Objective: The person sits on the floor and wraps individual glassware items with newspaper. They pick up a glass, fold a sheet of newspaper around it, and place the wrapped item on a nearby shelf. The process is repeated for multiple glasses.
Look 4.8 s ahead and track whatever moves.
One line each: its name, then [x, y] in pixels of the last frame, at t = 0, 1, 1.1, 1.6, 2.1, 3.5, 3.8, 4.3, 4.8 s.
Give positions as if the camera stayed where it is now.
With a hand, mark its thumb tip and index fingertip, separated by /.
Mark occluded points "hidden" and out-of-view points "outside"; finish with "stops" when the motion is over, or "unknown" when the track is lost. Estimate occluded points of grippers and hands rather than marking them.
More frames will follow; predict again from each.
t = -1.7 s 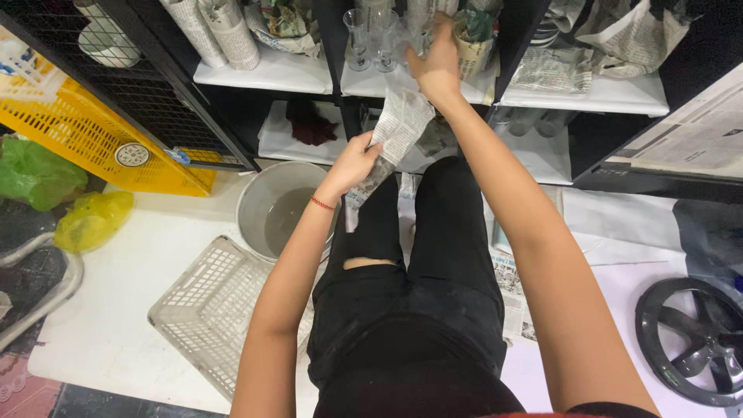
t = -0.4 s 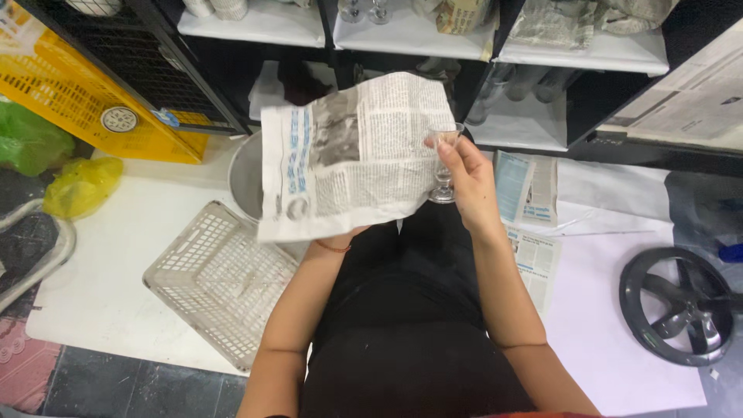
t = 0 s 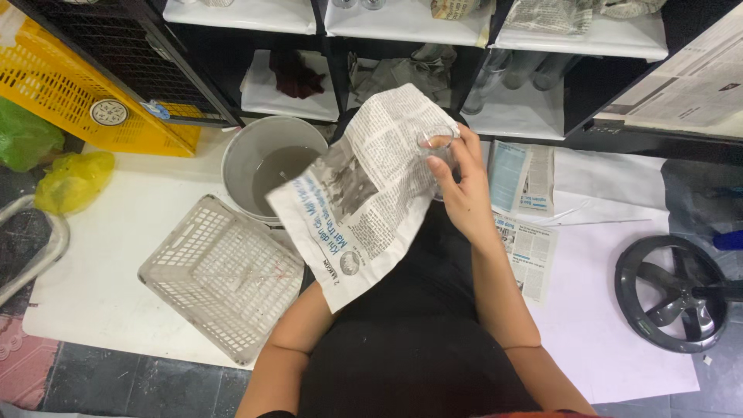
small clear stemmed glass: [435, 161] [441, 177] [440, 178] [406, 177] [396, 173] [452, 192] [450, 192] [445, 209] hidden
newspaper sheet with red masthead and blue headline: [362, 195] [354, 202] [356, 209] [362, 226] [370, 228] [427, 210] [426, 203] [431, 187] [417, 219]
left hand: [346, 186]/[393, 178] [346, 192]/[392, 197] [348, 191]/[393, 197] [349, 194]/[394, 205] [338, 169]/[384, 184] [417, 205]/[440, 157] [421, 207]/[430, 181] [410, 219]/[423, 204] [406, 178]/[388, 206]
right hand: [429, 160]/[430, 146] [425, 169]/[434, 162] [420, 172]/[431, 161] [393, 177]/[440, 131] [403, 200]/[417, 168] [500, 216]/[506, 184] [493, 220]/[507, 184] [486, 228]/[495, 196] [484, 254]/[481, 230]

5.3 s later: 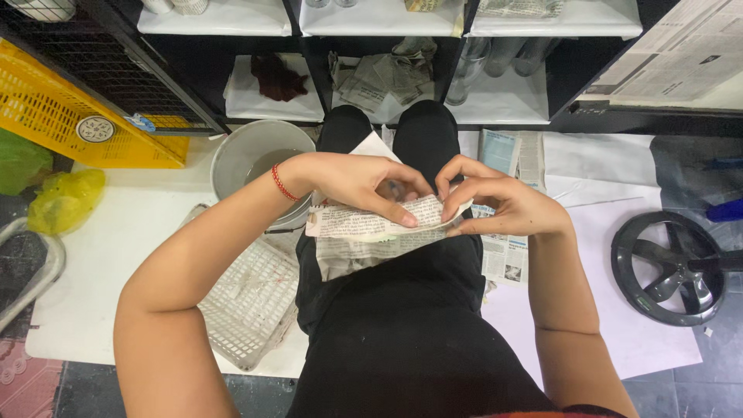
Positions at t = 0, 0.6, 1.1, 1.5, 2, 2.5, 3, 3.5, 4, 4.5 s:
newspaper sheet with red masthead and blue headline: [381, 223] [375, 181] [384, 198] [397, 187] [410, 161] [435, 158] [432, 173] [429, 174] [411, 185] [420, 186]
left hand: [411, 229]/[429, 203] [403, 223]/[416, 193] [400, 219]/[405, 186] [398, 189]/[409, 154] [393, 147]/[400, 93] [387, 126]/[376, 92] [389, 135]/[377, 97] [391, 143]/[373, 94] [397, 141]/[383, 91] [417, 163]/[412, 124]
right hand: [458, 240]/[448, 221] [434, 210]/[422, 182] [430, 207]/[422, 171] [435, 192]/[435, 184] [476, 199]/[453, 159] [515, 133]/[516, 122] [509, 149]/[511, 122] [499, 188]/[513, 158] [445, 217]/[460, 189] [445, 222]/[463, 193]

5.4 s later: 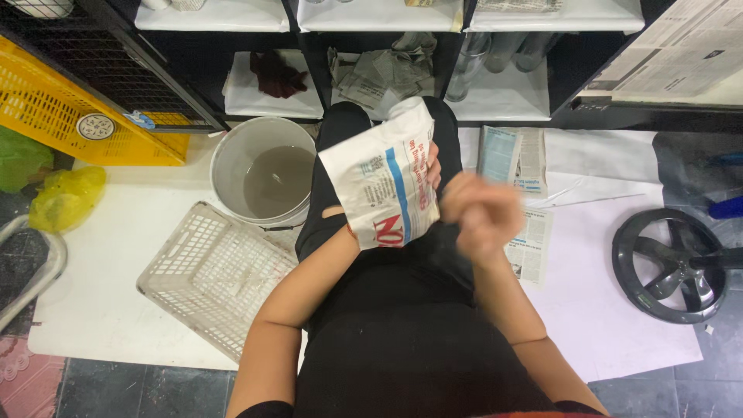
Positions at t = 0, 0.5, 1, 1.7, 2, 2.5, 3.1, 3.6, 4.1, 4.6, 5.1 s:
newspaper sheet with red masthead and blue headline: [385, 180] [397, 192] [418, 189] [452, 196] [452, 194] [457, 191] [460, 192] [466, 198] [464, 186] [479, 184] [482, 183]
left hand: [397, 158]/[435, 150] [388, 158]/[445, 168] [420, 210]/[442, 193] [438, 203]/[438, 187] [437, 216]/[436, 196] [439, 205]/[432, 184] [442, 213]/[436, 192] [451, 256]/[437, 191] [444, 210]/[440, 200] [446, 203]/[445, 194] [443, 203]/[442, 194]
right hand: [458, 208]/[467, 185] [444, 158]/[433, 162] [466, 165]/[455, 153] [502, 147]/[468, 137] [509, 152]/[474, 139] [508, 142]/[464, 131] [483, 143]/[464, 131] [501, 136]/[490, 133] [481, 149]/[475, 153] [510, 157]/[500, 154] [511, 163]/[505, 157]

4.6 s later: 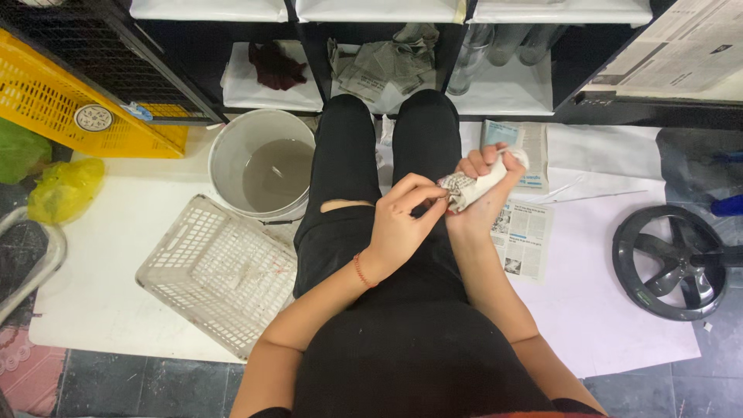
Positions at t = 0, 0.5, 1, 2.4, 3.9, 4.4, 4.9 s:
newspaper sheet with red masthead and blue headline: [479, 182] [482, 181] [473, 184] [476, 176] outside outside outside
left hand: [446, 200]/[445, 192] [442, 201]/[442, 191] [442, 197]/[419, 196] [444, 197]/[442, 184] outside unknown
right hand: [512, 153]/[502, 150] [512, 160]/[507, 153] [502, 163]/[496, 156] [507, 155]/[501, 149] [403, 98]/[401, 80] [403, 84]/[401, 65] [429, 64]/[427, 48]

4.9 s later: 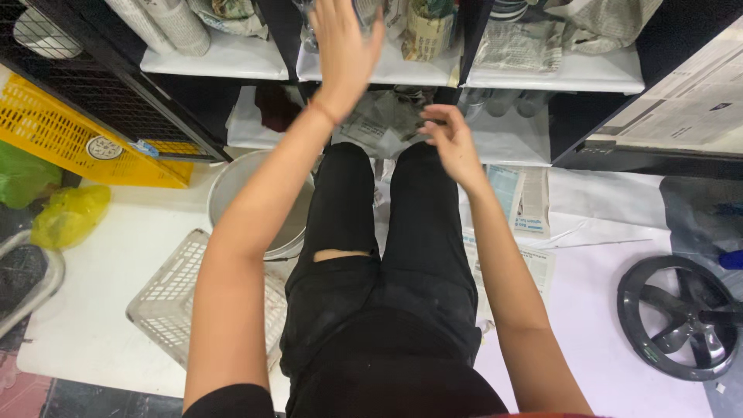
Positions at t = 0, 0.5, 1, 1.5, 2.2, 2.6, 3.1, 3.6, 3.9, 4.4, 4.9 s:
newspaper sheet with light blue text box: hidden hidden hidden [422, 126] [400, 150] [389, 160] [413, 192] [424, 200] [428, 194] [463, 178] [476, 160]
tall clear drinking glass: [531, 102] [531, 102] [531, 102] [531, 102] [531, 102] [531, 102] [531, 102] [531, 102] [531, 102] [531, 102] [551, 98]
left hand: [381, 14]/outside [404, 117]/[402, 96] [397, 102]/[400, 96] [394, 126]/[395, 126] [348, 157]/[354, 163] [374, 175]/[373, 180] [345, 159]/[342, 164] [391, 174]/[369, 153] [404, 175]/[407, 158] [466, 173]/[477, 133] [475, 155]/[486, 114]
right hand: [428, 122]/[427, 107] [431, 144]/[430, 136] [441, 140]/[437, 134] [432, 132]/[453, 120] [453, 193]/[452, 172] [397, 206]/[414, 177] [476, 183]/[474, 178] [472, 185]/[491, 164] [473, 175]/[491, 145] [519, 90]/[551, 53] [534, 80]/[539, 78]

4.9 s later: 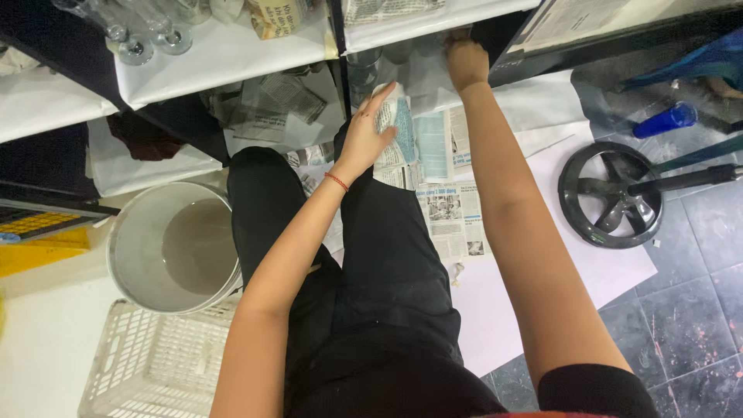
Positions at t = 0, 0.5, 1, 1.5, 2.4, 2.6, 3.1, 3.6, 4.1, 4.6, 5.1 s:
newspaper sheet with light blue text box: [397, 137] [389, 142] [371, 172] [364, 187] [367, 168] [367, 165] [362, 151] [362, 149] [368, 160] [360, 169] [342, 192]
tall clear drinking glass: [457, 37] [455, 83] [406, 197] [349, 199] [350, 180] [357, 176] [353, 173] [358, 169] hidden hidden hidden
left hand: [394, 131]/[392, 82] [393, 147]/[385, 98] [355, 202]/[332, 140] [310, 187]/[337, 172] [333, 185]/[322, 161] [339, 179]/[324, 154] [342, 169]/[333, 159] [360, 157]/[333, 148] [368, 179]/[297, 172] [359, 209]/[374, 180] [366, 229]/[367, 190]
right hand: [431, 27]/[437, 22] [458, 110]/[464, 105] [427, 189]/[452, 182] [334, 189]/[362, 169] [335, 202]/[357, 164] [330, 223]/[367, 173] [363, 200]/[365, 171] [347, 225]/[367, 192] [369, 234]/[371, 191] [389, 223]/[384, 177] [381, 232]/[389, 192]

